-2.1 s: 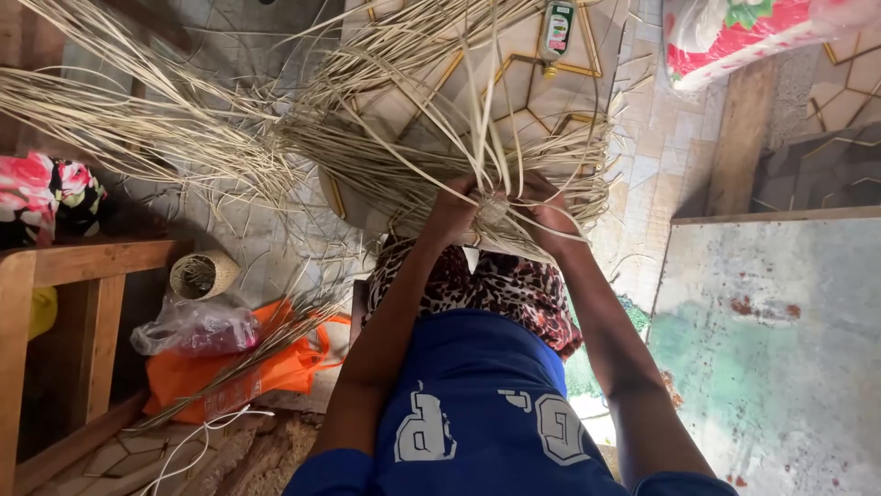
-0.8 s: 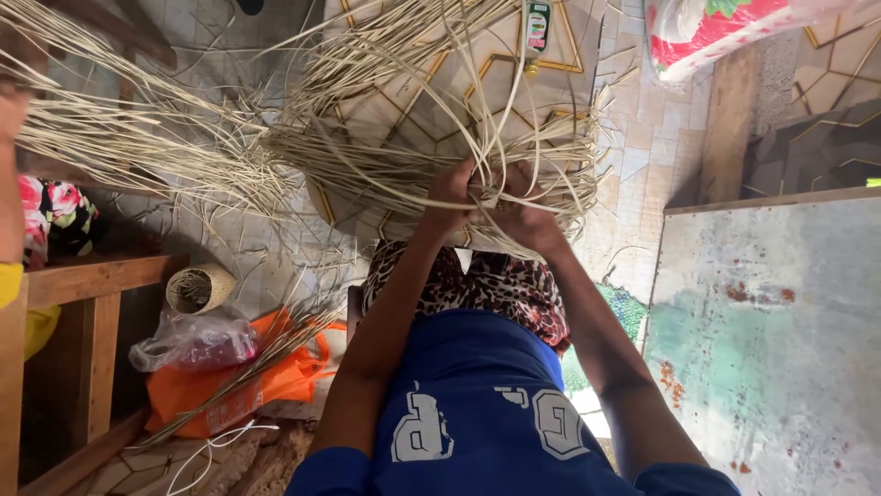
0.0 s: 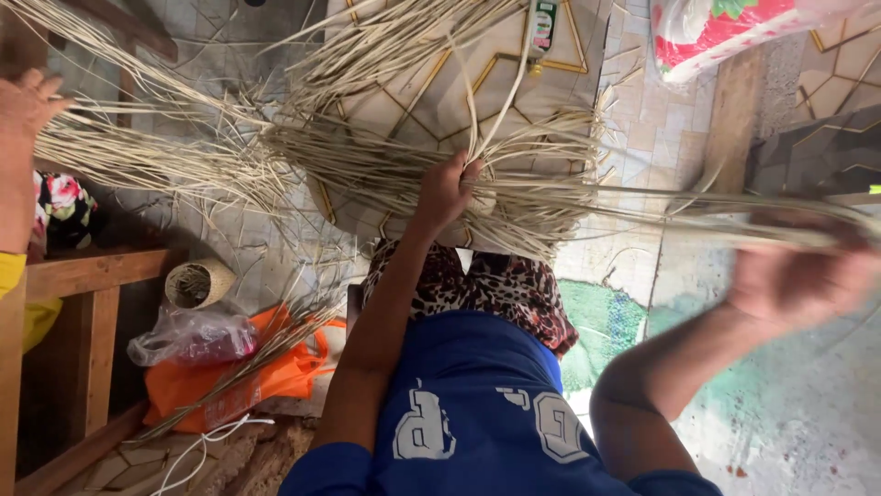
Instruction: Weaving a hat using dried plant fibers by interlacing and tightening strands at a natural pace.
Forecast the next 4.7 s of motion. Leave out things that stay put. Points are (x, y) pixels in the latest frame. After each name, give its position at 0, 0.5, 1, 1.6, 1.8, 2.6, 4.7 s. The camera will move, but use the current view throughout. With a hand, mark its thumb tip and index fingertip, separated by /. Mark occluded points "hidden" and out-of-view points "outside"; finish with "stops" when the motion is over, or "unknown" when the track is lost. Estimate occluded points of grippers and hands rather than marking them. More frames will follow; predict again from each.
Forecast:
partly woven straw hat: (482, 196) (485, 195) (487, 200) (478, 204) (480, 203) (478, 200) (525, 169)
left hand: (479, 171)/(476, 166) (491, 178)/(483, 171) (495, 174)/(485, 170) (446, 111)/(433, 94) (419, 74)/(413, 62) (442, 159)/(425, 157) (503, 167)/(505, 163)
right hand: (839, 264)/(859, 233) (622, 227)/(637, 202) (453, 245)/(494, 205) (488, 235)/(494, 226) (494, 242)/(498, 244) (484, 257)/(497, 219) outside

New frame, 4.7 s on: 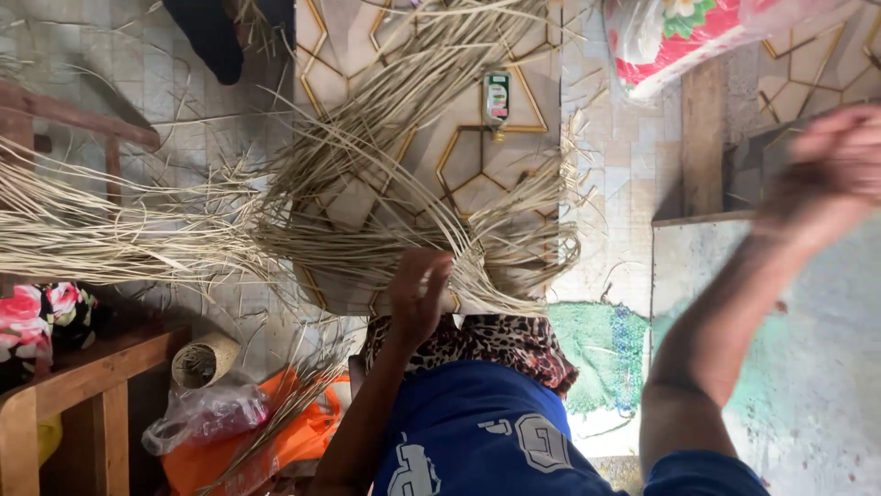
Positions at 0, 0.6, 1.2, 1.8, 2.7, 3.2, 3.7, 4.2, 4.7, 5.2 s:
partly woven straw hat: (468, 270) (493, 312) (493, 312) (493, 312) (464, 283) (460, 289) (460, 289) (463, 285) (464, 293) (467, 281)
single dried fiber strand: hidden (503, 274) (445, 267) (466, 315) (454, 266) (451, 274) (462, 264) hidden hidden hidden
left hand: (448, 267)/(451, 260) (502, 286)/(501, 281) (193, 359)/(166, 353) (411, 356)/(419, 315) (439, 277)/(442, 274) (433, 286)/(436, 285) (438, 289)/(438, 291) (440, 284)/(443, 283) (449, 282)/(450, 282) (447, 282)/(450, 282)
right hand: (850, 128)/(853, 122) (506, 266)/(510, 260) (615, 219)/(612, 222) (540, 286)/(520, 285) (468, 258)/(460, 249) (468, 263)/(462, 259) (554, 224)/(560, 189) (495, 271)/(487, 252) (477, 280)/(451, 277) (478, 175)/(469, 181)

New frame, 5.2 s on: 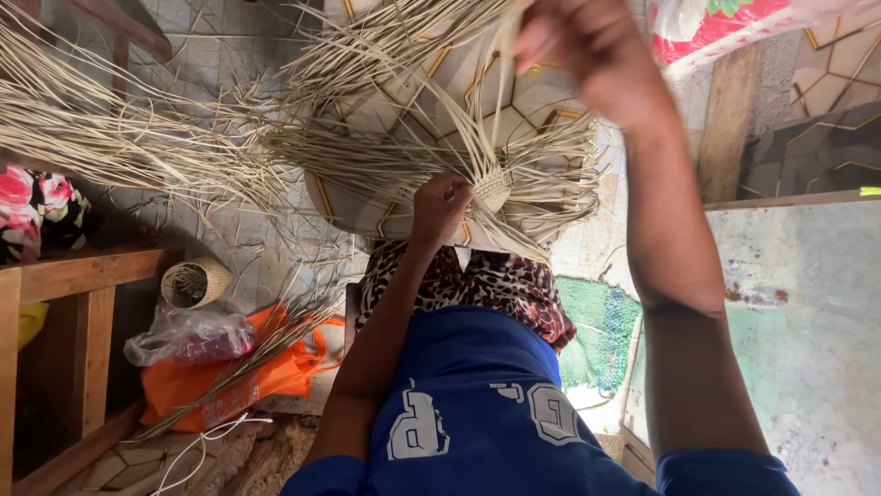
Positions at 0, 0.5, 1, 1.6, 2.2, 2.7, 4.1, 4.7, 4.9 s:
partly woven straw hat: (490, 190) (487, 200) (485, 199) (485, 204) (483, 203) (483, 206) stops
right hand: (533, 35)/(523, 38) (474, 190)/(484, 181) (476, 180)/(479, 175) (473, 187)/(476, 176) (483, 184)/(477, 177) (477, 177)/(473, 171) (491, 186)/(492, 187) (486, 175)/(486, 180) (485, 183)/(485, 175)

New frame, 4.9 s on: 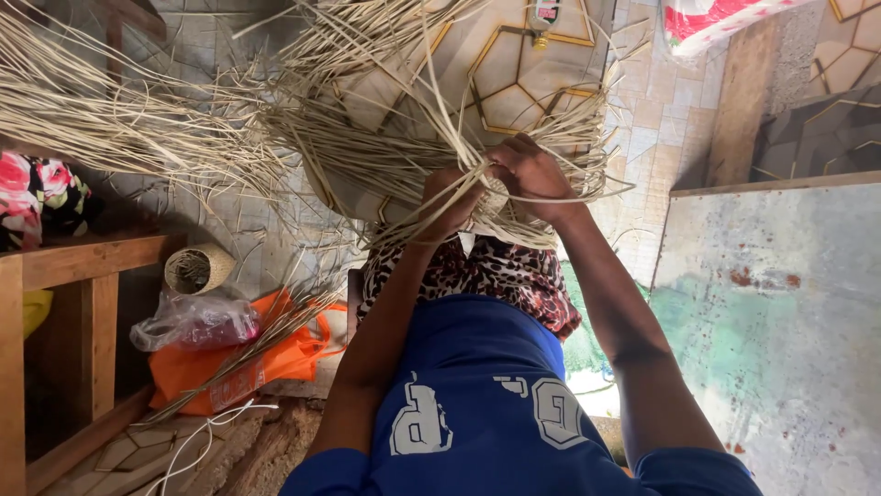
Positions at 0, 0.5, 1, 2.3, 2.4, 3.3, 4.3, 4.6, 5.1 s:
left hand: (481, 179)/(479, 195) (482, 178)/(483, 189) (480, 182)/(471, 194) (483, 167)/(482, 180) (489, 166)/(482, 175) (473, 157)/(481, 156) (484, 171)/(486, 158) (485, 166)/(488, 160) (482, 161)/(488, 159)
right hand: (488, 170)/(488, 161) (497, 161)/(489, 159) (510, 172)/(495, 176) (476, 178)/(496, 156) (480, 177)/(495, 157) (497, 179)/(504, 177) (492, 183)/(498, 178) (487, 202)/(493, 175) (737, 204)/(765, 201)

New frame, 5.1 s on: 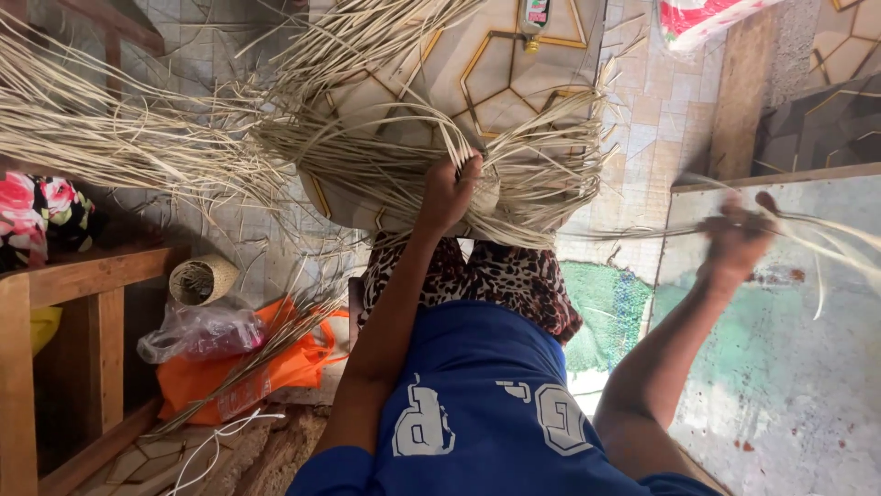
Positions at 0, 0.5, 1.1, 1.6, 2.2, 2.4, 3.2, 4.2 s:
partly woven straw hat: (483, 194) (486, 198) (480, 203) (483, 192) (488, 204) (490, 204) (491, 183) (497, 206)
left hand: (476, 165)/(482, 162) (489, 167)/(485, 176) (267, 40)/(268, 46) (450, 129)/(444, 128) (512, 194)/(502, 155) (513, 194)/(496, 146) (495, 166)/(474, 112) (340, 44)/(329, 20)
right hand: (733, 200)/(760, 196) (477, 240)/(508, 211) (483, 242)/(493, 230) (468, 231)/(500, 156) (513, 143)/(523, 104) (495, 116)/(498, 86) outside (455, 53)/(440, 51)

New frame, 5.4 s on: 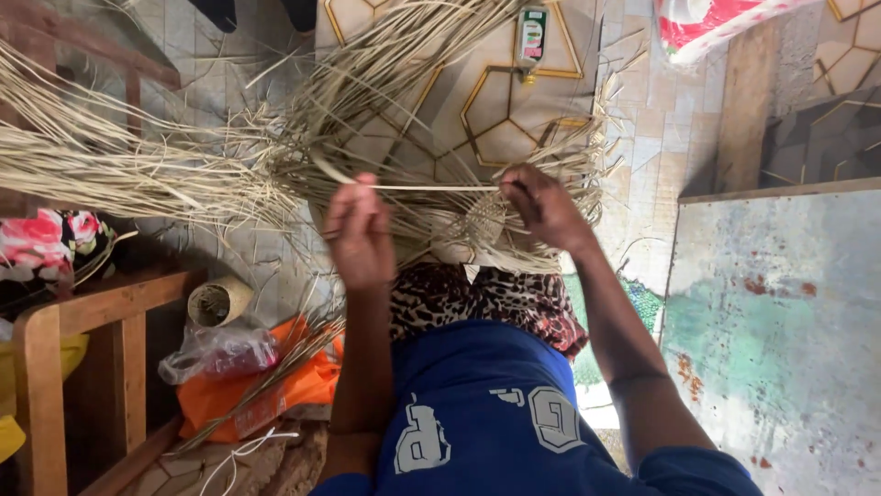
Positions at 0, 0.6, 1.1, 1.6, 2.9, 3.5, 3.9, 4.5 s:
partly woven straw hat: (485, 219) (480, 219) (480, 220) (481, 228) (488, 230) (487, 233) (486, 234) (484, 241)
single dried fiber strand: (435, 187) (471, 206) (470, 207) (477, 212) hidden hidden hidden hidden
left hand: (365, 195)/(359, 186) (459, 220)/(443, 219) (456, 219)/(460, 219) (451, 233)/(455, 229) (463, 233)/(468, 238) (461, 232)/(464, 227) (474, 232)/(472, 230) (464, 226)/(467, 222)
right hand: (504, 191)/(503, 186) (492, 194)/(489, 195) (486, 197)/(482, 196) (502, 210)/(496, 181) (493, 231)/(476, 212) (475, 225)/(475, 217) (484, 225)/(496, 228) (485, 235)/(474, 238)

